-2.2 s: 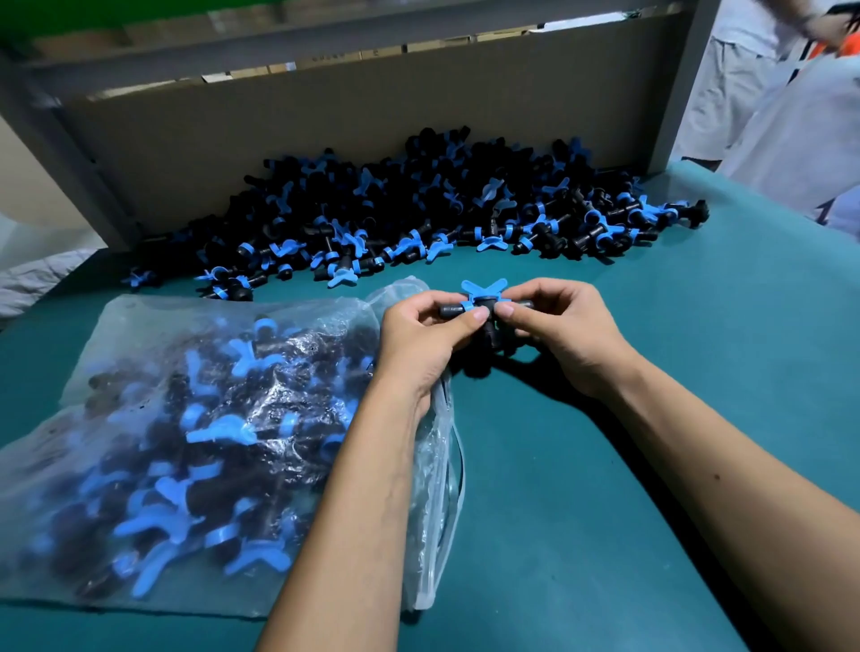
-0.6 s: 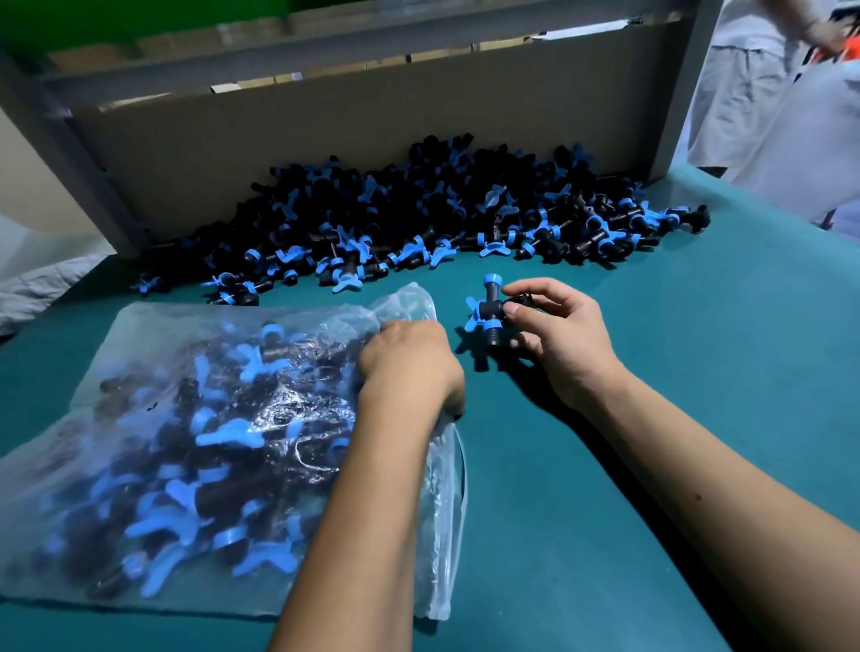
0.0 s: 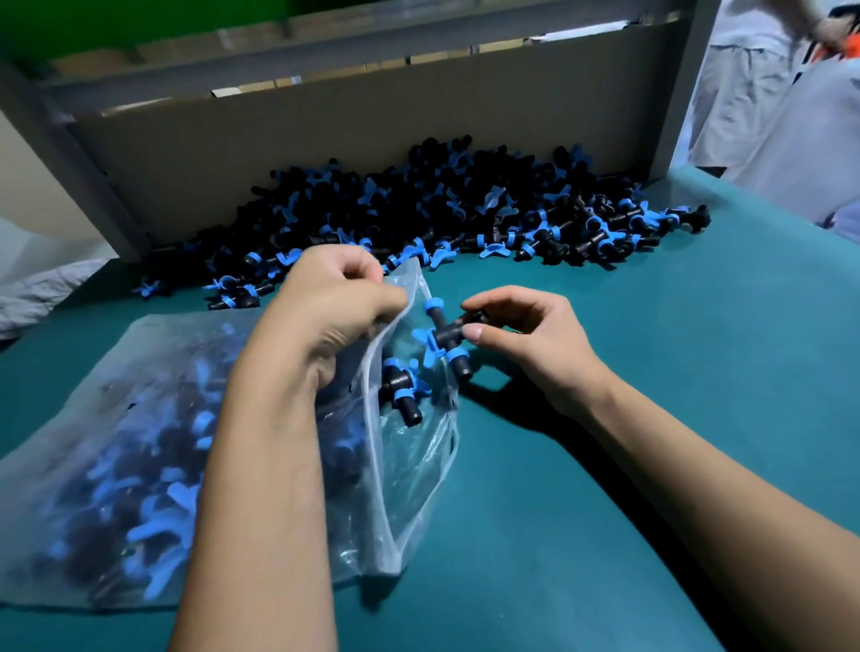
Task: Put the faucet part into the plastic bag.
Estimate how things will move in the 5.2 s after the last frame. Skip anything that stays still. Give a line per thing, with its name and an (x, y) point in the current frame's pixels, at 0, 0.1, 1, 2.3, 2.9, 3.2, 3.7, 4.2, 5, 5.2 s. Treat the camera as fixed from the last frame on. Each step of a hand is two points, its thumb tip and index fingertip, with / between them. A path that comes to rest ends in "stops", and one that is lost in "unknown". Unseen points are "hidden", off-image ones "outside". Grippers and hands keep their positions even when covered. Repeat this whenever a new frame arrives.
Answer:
black and blue faucet part: (447, 337) (409, 355) hidden hidden hidden hidden hidden hidden hidden hidden
black and blue faucet part: hidden hidden (607, 239) (508, 309) (490, 331) (504, 301) (497, 300) (502, 301) (530, 266) (512, 275)
left hand: (386, 313)/(375, 297) (390, 298)/(365, 274) (484, 324)/(480, 313) (489, 313)/(473, 306) (500, 328)/(499, 315) (481, 311)/(477, 302) (473, 303)/(465, 300) (481, 309)/(472, 305) (415, 357)/(414, 283) (389, 328)/(411, 277)
right hand: (462, 330)/(466, 310) (424, 354)/(428, 327) (566, 283)/(583, 244) (534, 277)/(497, 297) (492, 311)/(491, 314) (535, 287)/(535, 287) (530, 290)/(529, 295) (534, 288)/(537, 286) (549, 284)/(533, 290) (525, 297)/(528, 290)

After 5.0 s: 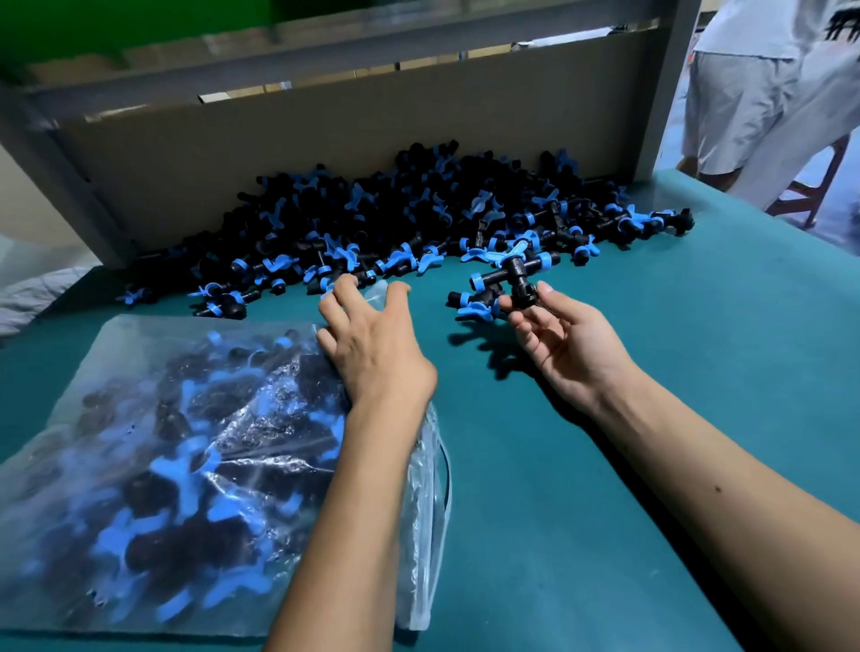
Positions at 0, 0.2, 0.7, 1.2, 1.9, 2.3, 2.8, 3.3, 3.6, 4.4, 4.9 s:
translucent plastic zip bag: (231, 470) (231, 471) (229, 472) (228, 472) (224, 472) (217, 467) (208, 458) (214, 468) (218, 469) stops
black and blue faucet part: (515, 272) (497, 280) (434, 350) (465, 333) (417, 359) (369, 373) hidden hidden hidden hidden hidden
left hand: (402, 363)/(400, 289) (375, 335)/(397, 283) (366, 324)/(371, 307) (400, 346)/(384, 338) (390, 321)/(393, 327) (343, 337)/(299, 293) (388, 258)/(399, 240) (393, 257)/(407, 250) (443, 310)/(448, 309) (457, 320)/(454, 319) (454, 325)/(448, 316)
right hand: (535, 289)/(519, 295) (511, 302)/(513, 295) (463, 362)/(456, 345) (488, 349)/(480, 334) (421, 371)/(415, 351) (378, 385)/(378, 370) unknown

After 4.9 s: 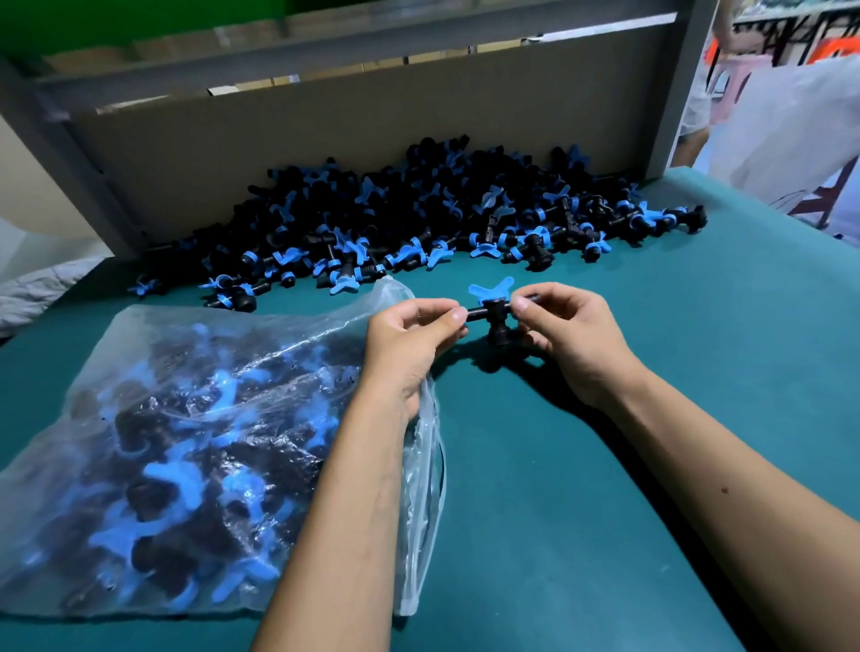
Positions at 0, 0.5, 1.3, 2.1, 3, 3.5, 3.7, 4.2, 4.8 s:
black and blue faucet part: (496, 308) (481, 295) (526, 265) (403, 354) hidden hidden hidden hidden hidden
black and blue faucet part: (536, 249) (536, 249) (536, 249) (536, 249) (536, 249) (533, 259) (529, 287) (490, 298) (487, 305)
black and blue faucet part: (485, 246) (485, 246) (485, 246) (485, 246) (485, 246) (485, 246) (470, 281) (455, 298) (455, 298)
left hand: (464, 320)/(459, 310) (470, 304)/(456, 307) (411, 351)/(396, 270) (316, 256)/(330, 258) (429, 267)/(433, 262) (454, 304)/(462, 308) (444, 307)/(454, 310) (468, 315)/(462, 304) (453, 313)/(444, 301)
right hand: (510, 304)/(511, 305) (514, 295)/(522, 292) (545, 289)/(531, 298) (434, 357)/(423, 347) (448, 309)/(425, 313) (514, 290)/(529, 273) (530, 305)/(523, 304) (512, 295)/(510, 291) (524, 295)/(526, 299)

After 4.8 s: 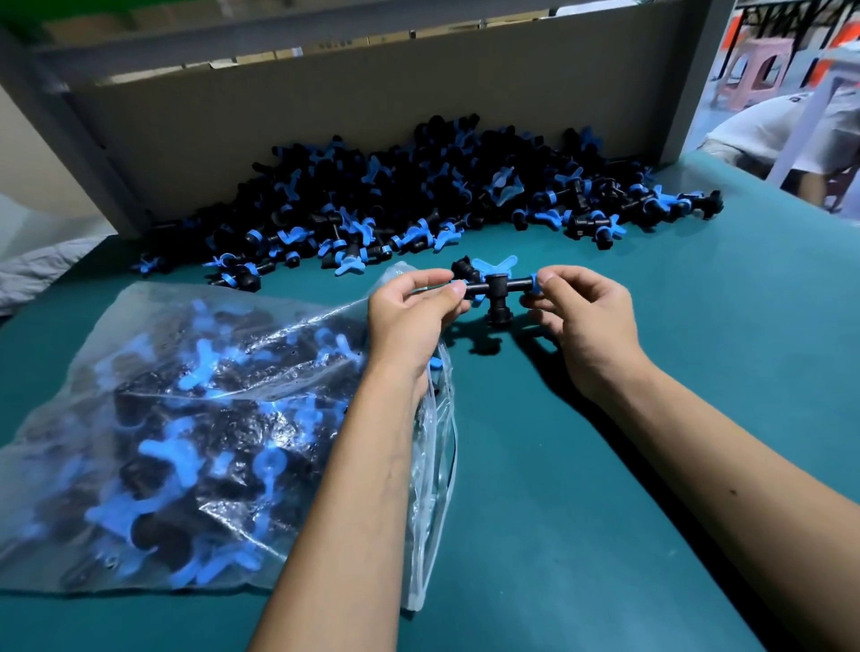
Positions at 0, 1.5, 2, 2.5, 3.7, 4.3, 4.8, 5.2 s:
black and blue faucet part: (497, 286) (497, 283) (398, 343) hidden hidden hidden hidden hidden
black and blue faucet part: (465, 272) (465, 272) (465, 272) (465, 272) (514, 289) (501, 296) (498, 269) (538, 252)
left hand: (461, 294)/(452, 282) (351, 299)/(381, 267) (309, 218)/(318, 221) (335, 215)/(342, 220) (498, 309)/(493, 293) (493, 309)/(480, 298) (481, 278)/(466, 288) (461, 294)/(440, 250)
right hand: (534, 277)/(537, 281) (511, 295)/(509, 292) (427, 356)/(418, 335) (320, 327)/(321, 296) (528, 293)/(524, 284) (515, 301)/(517, 296) (504, 297)/(527, 288) (557, 270)/(541, 277)

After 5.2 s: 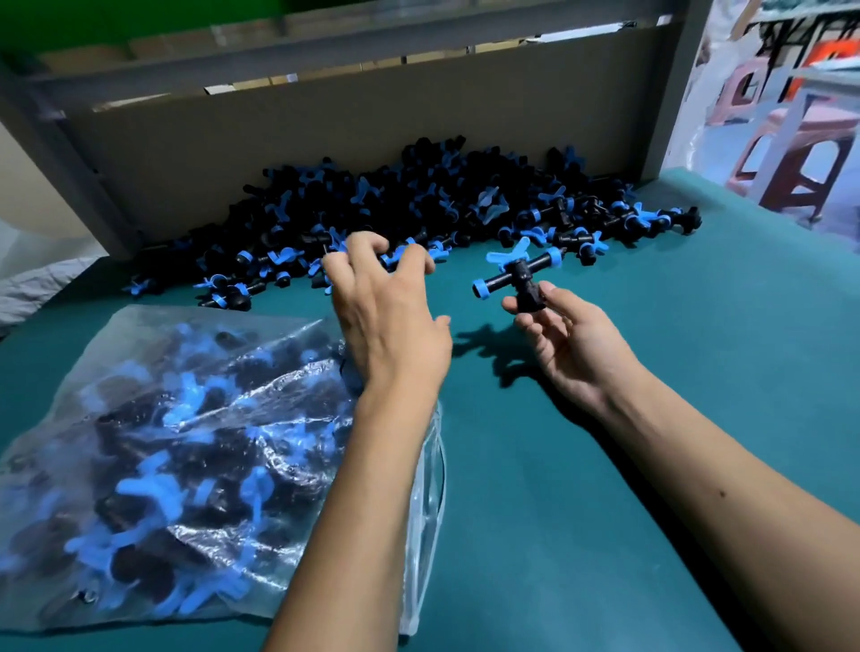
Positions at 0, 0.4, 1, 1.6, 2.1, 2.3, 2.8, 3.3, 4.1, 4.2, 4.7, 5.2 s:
translucent plastic zip bag: (228, 464) (227, 464) (216, 451) (213, 465) (225, 464) stops
black and blue faucet part: (519, 272) (489, 297) hidden hidden hidden hidden hidden hidden hidden hidden hidden hidden
black and blue faucet part: (435, 250) (435, 250) (435, 250) (435, 250) (449, 279) (464, 294) (469, 311) (473, 316) (483, 301) (474, 290) (500, 283) (488, 294)
black and blue faucet part: (401, 254) (401, 254) (401, 254) (401, 254) (413, 283) (424, 299) stops
left hand: (446, 312)/(424, 271) (352, 309)/(368, 289) (320, 237)/(330, 243) (376, 321)/(387, 319) (372, 313)/(383, 313) (379, 299)/(387, 298) (442, 307)/(439, 283) (476, 328)/(455, 318) (463, 301)/(452, 310) (462, 288)/(448, 303) (471, 344)/(434, 283) (363, 324)/(402, 260)
right hand: (539, 287)/(524, 295) (497, 316)/(502, 305) (323, 382)/(338, 396) (436, 294)/(428, 256) (440, 299)/(463, 294) (455, 316)/(483, 287) (504, 299)/(494, 311) (490, 317)/(489, 315) (518, 292)/(523, 298) (493, 304)/(513, 305) (527, 280)/(503, 309) (520, 284)/(502, 312)

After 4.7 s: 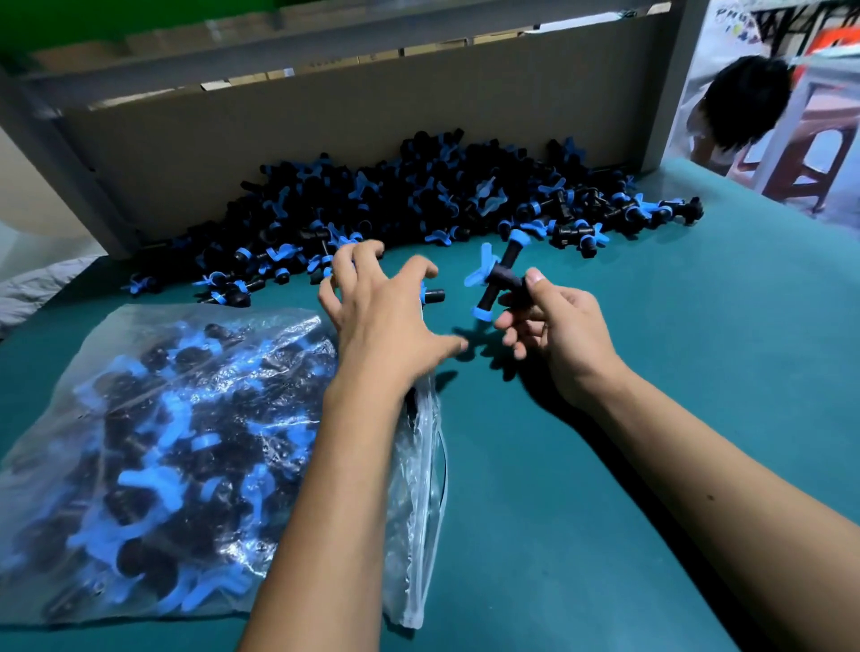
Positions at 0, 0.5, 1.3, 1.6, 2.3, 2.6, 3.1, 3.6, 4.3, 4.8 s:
translucent plastic zip bag: (226, 462) (227, 456) (208, 446) (211, 449) (224, 457) stops
black and blue faucet part: (500, 276) (485, 287) hidden hidden hidden hidden hidden hidden hidden hidden
black and blue faucet part: (427, 296) (427, 296) (427, 296) (443, 297) (472, 301) (485, 296) (481, 306) (479, 309) (487, 281) (523, 258)
left hand: (471, 338)/(433, 277) (362, 319)/(401, 254) (362, 278)/(416, 205) (365, 289)/(403, 240) (406, 285)/(414, 289) (451, 299)/(450, 299) (471, 320)/(461, 306) (470, 321)/(461, 306) (475, 273)/(465, 292) (375, 341)/(389, 283)

